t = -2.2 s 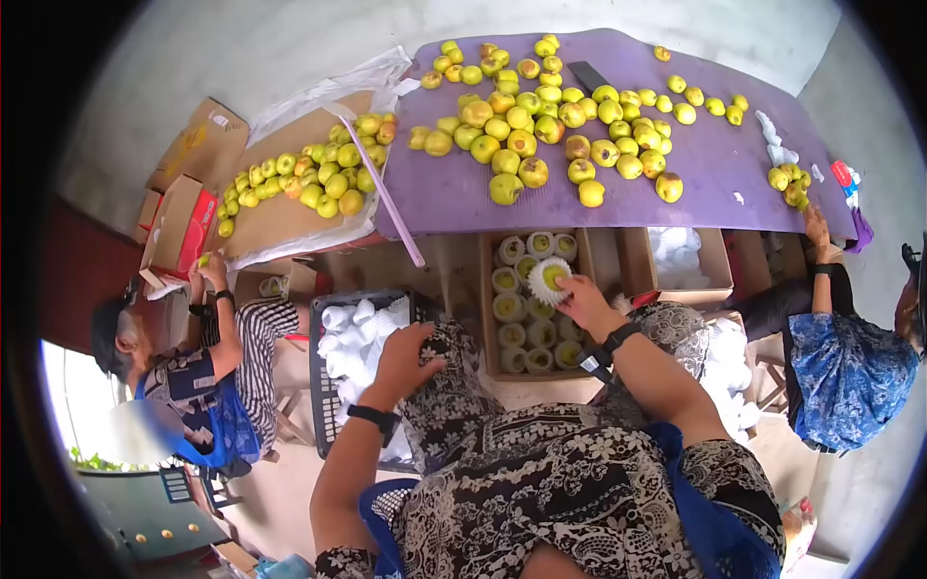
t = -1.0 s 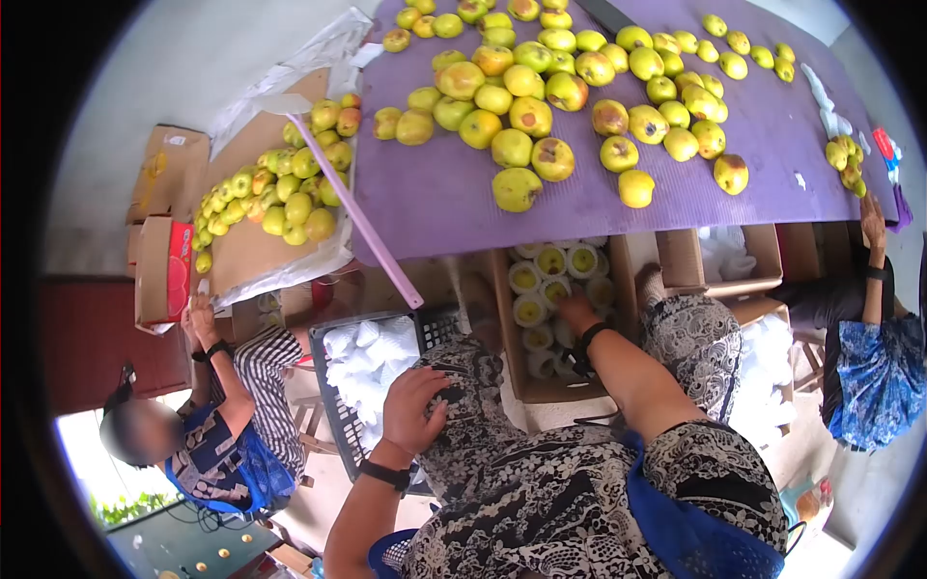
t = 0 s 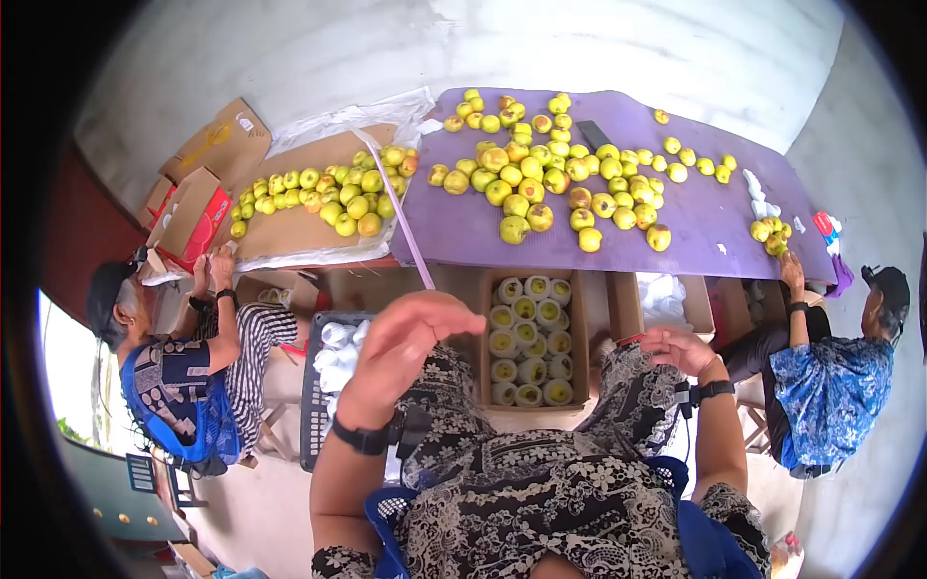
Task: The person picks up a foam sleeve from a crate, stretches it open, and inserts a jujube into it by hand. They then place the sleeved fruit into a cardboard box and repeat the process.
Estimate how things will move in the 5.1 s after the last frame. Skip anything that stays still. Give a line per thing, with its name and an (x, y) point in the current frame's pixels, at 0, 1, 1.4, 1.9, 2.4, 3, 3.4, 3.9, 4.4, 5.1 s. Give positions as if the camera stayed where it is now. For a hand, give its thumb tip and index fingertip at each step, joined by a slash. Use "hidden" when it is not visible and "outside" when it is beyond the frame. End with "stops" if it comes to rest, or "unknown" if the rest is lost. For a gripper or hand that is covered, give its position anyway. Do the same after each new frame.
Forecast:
left hand: (422, 341)/(457, 315) outside (471, 552)/(496, 513) (449, 374)/(450, 359) (433, 374)/(435, 357) (434, 369)/(437, 355) (401, 361)/(407, 354) (375, 468)/(369, 460) (375, 449)/(375, 442) (335, 439)/(332, 441)
right hand: (670, 331)/(652, 326) (695, 326)/(675, 318) (681, 333)/(674, 322) (655, 354)/(660, 333) (658, 352)/(661, 338) (656, 354)/(661, 337) (655, 354)/(658, 337) (652, 348)/(653, 335) (655, 351)/(657, 339) (639, 343)/(632, 323)

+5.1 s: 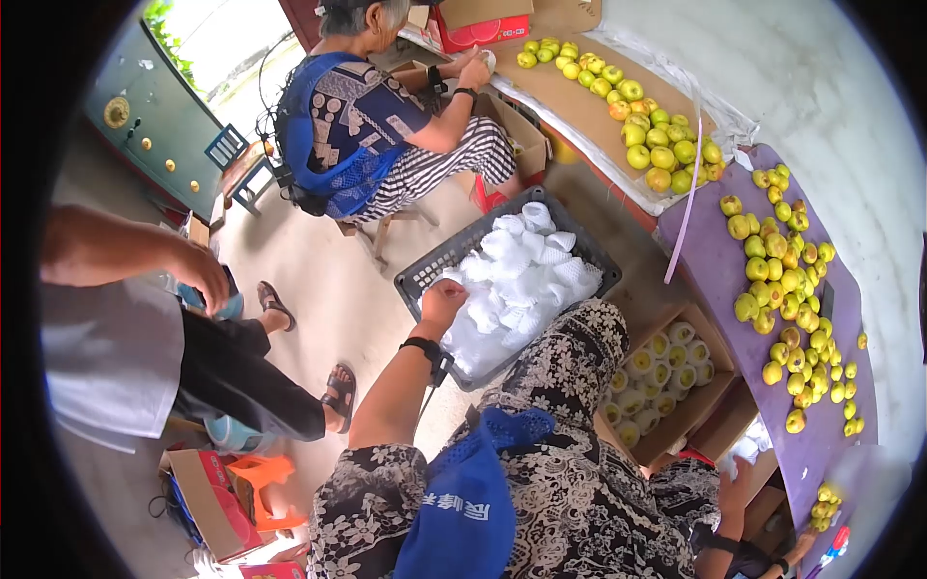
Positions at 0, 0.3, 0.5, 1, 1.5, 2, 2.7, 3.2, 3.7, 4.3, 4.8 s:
white foam net sleeve: (452, 307) (557, 318) (642, 401) (684, 439) (657, 445) (676, 447) (701, 427) (706, 434) (698, 427) (709, 438) (721, 461)
left hand: (465, 296)/(461, 295) (541, 309)/(552, 281) (628, 387)/(654, 368) (665, 456)/(689, 418) (658, 446)/(654, 421) (654, 460)/(679, 431) (671, 433)/(701, 400) (670, 444)/(705, 404) (672, 438)/(696, 420) (701, 455)/(713, 443) (689, 473)/(690, 481)
right hand: (725, 474)/(737, 458) (686, 421)/(691, 394) (672, 416)/(681, 380) (696, 439)/(706, 428) (686, 441)/(681, 414) (699, 438)/(699, 420) (732, 429)/(734, 420) (736, 429)/(735, 419) (722, 423)/(734, 406) (706, 442)/(702, 418) (728, 465)/(706, 467)

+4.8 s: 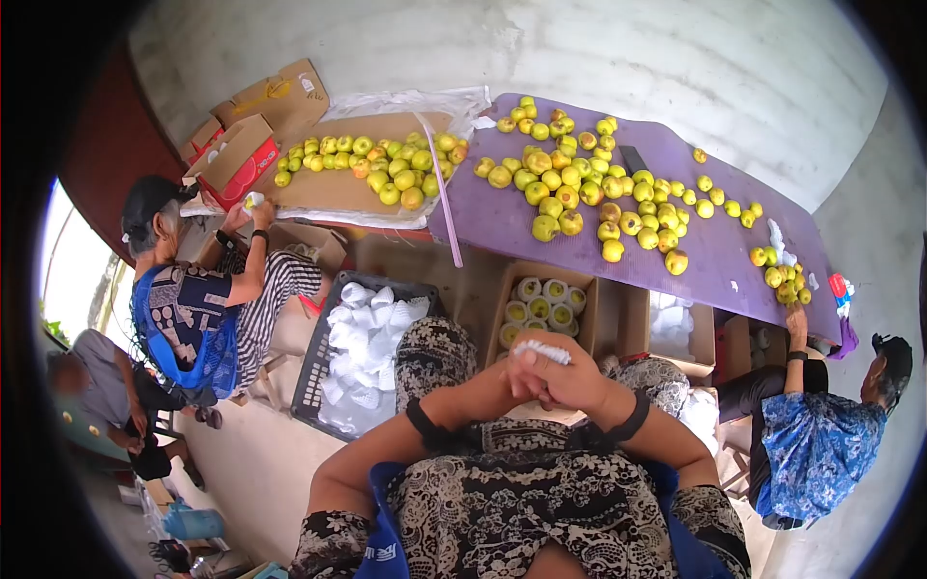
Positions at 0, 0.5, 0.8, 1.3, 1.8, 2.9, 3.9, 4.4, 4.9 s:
white foam net sleeve: (542, 356) (546, 364) (544, 358) (530, 342) (524, 323) (480, 313) (464, 318) (462, 322) (469, 314)
yellow-green jujube: (537, 193) (537, 193) (537, 193) (537, 193) (537, 193) (537, 193) (526, 188) (528, 188) (485, 309)
left hand: (538, 385)/(546, 391) (538, 390)/(543, 388) (539, 388)/(548, 379) (520, 370)/(521, 344) (521, 340)/(523, 336) (465, 332)/(460, 323) (446, 322)/(448, 316) (446, 324)/(446, 320) (464, 310)/(463, 310)
right hand: (523, 357)/(516, 372) (529, 358)/(521, 376) (539, 336)/(529, 353) (551, 340)/(545, 326) (536, 355)/(541, 337) (527, 296)/(525, 291) (530, 201)/(534, 181) (547, 186)/(521, 192) (513, 323)/(489, 282)

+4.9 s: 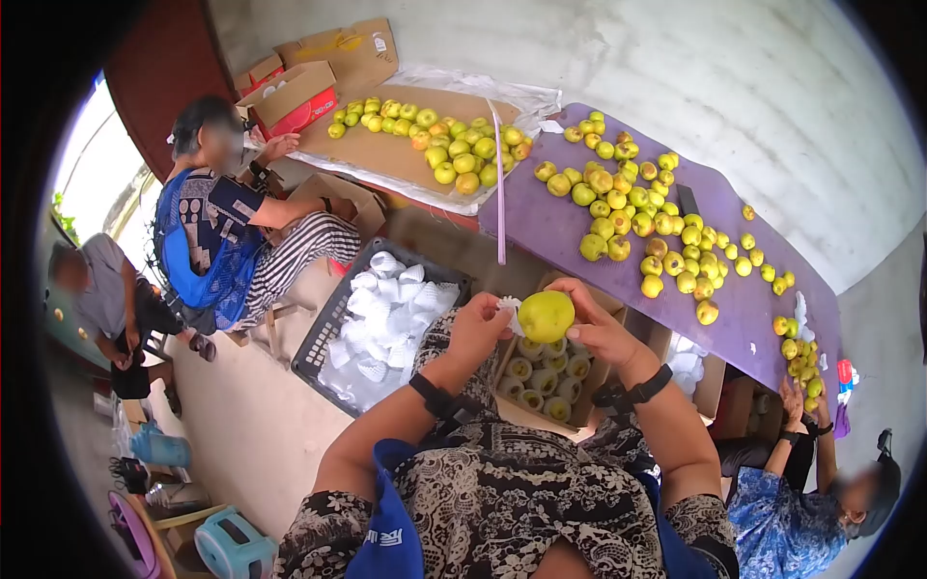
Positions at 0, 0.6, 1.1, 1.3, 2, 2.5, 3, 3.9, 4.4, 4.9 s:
white foam net sleeve: (511, 314) (500, 349) (508, 335) (506, 334) (513, 301) (518, 301) (481, 307) (476, 311) (478, 307) (472, 299)
yellow-green jujube: (546, 316) (511, 346) (518, 368) (519, 358) (537, 333) (540, 325) (493, 338) (471, 351) (472, 345) (469, 328)
left hand: (508, 309)/(506, 308) (501, 339)/(492, 337) (498, 337)/(492, 336) (502, 339)/(495, 337) (520, 355)/(506, 320) (516, 358)/(509, 347) (464, 321)/(521, 304) (451, 338)/(505, 303) (451, 322)/(507, 307) (428, 306)/(496, 294)
right hand: (568, 336)/(548, 289) (538, 357)/(525, 317) (545, 371)/(526, 330) (544, 366)/(530, 330) (539, 343)/(554, 296) (543, 346)/(559, 294) (499, 371)/(526, 301) (510, 368)/(527, 338) (519, 350)/(528, 339) (509, 346)/(518, 321)

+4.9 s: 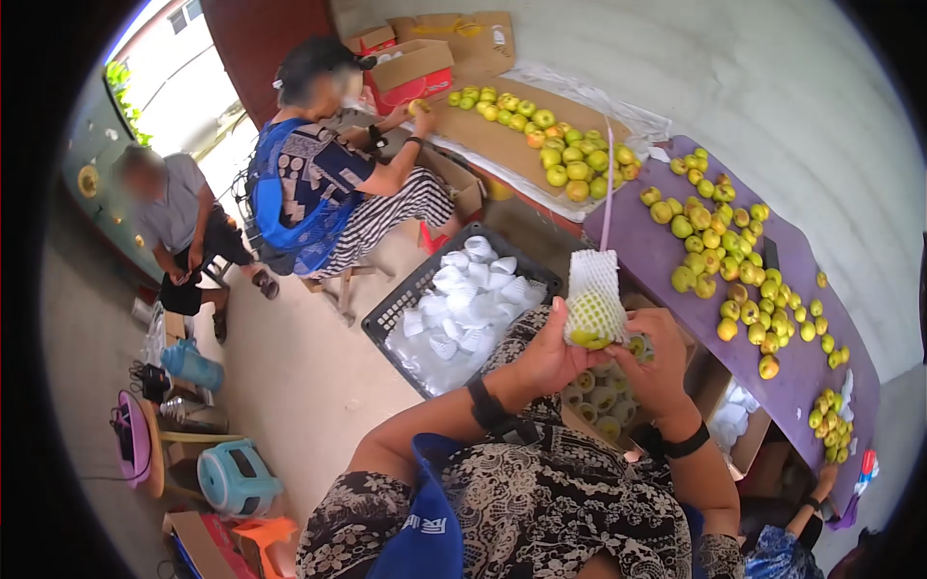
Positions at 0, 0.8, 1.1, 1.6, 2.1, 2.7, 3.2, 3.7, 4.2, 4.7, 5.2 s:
white foam net sleeve: (594, 297) (595, 297) (595, 301) (590, 306) (592, 314) (569, 309) (576, 326) (588, 335) (592, 339) (592, 325) (593, 327)
yellow-green jujube: (592, 321) (605, 319) (605, 321) (599, 326) (600, 335) (562, 315) (569, 328) (581, 338) (598, 341) (594, 326) (592, 322)
left hand: (553, 293)/(612, 298) (580, 316)/(623, 311) (578, 328)/(607, 303) (566, 326)/(616, 309) (595, 362)/(621, 313) (574, 354)/(561, 273) (574, 366)/(571, 294) (578, 372)/(581, 302) (595, 377)/(589, 293) (595, 368)/(579, 299) (592, 370)/(576, 294)
right hand: (615, 348)/(634, 325) (624, 344)/(633, 309) (623, 345)/(637, 310) (618, 347)/(633, 316) (617, 356)/(635, 330) (660, 325)/(659, 305) (620, 336)/(609, 327) (607, 371)/(594, 335) (595, 373)/(598, 319) (611, 374)/(617, 342) (631, 361)/(625, 352)

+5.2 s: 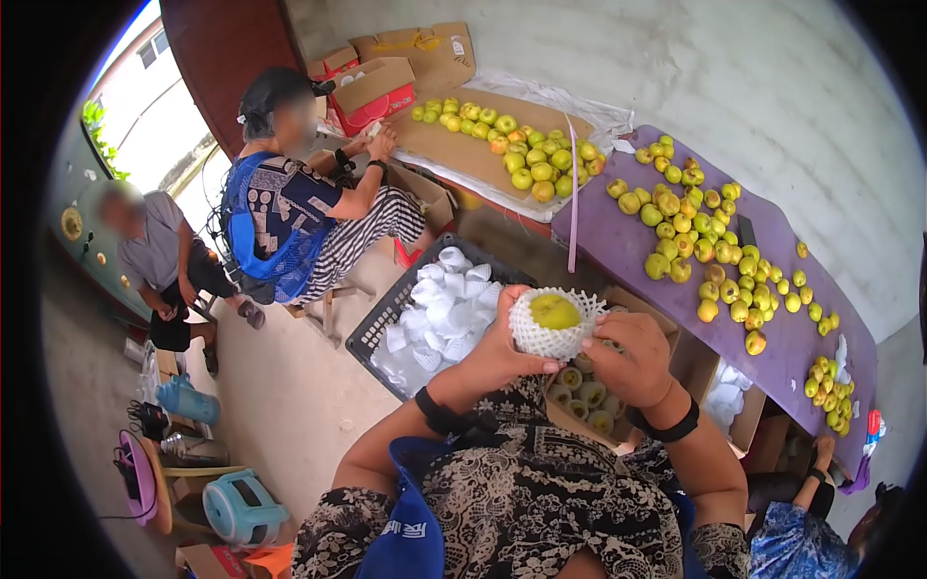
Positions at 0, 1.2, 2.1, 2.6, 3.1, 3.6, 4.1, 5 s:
white foam net sleeve: (555, 323) (548, 321) (566, 359) (568, 374) (562, 357) (615, 301) (630, 343) (622, 365)
yellow-green jujube: (553, 318) (551, 318) (569, 360) (570, 377) (566, 361) (619, 303) (631, 343) (622, 365)
left hand: (558, 366)/(537, 293) (558, 362)/(531, 286) (551, 385)/(557, 322) (547, 400)/(573, 342) (544, 380)/(567, 325) (610, 309)/(613, 278) (560, 332)/(566, 307) (555, 318)/(565, 309)
right hand: (597, 353)/(587, 344) (603, 334)/(609, 303) (595, 334)/(574, 313) (589, 344)/(589, 343) (595, 325)/(588, 306) (624, 334)/(628, 274) (628, 349)/(639, 331) (614, 366)/(632, 356)

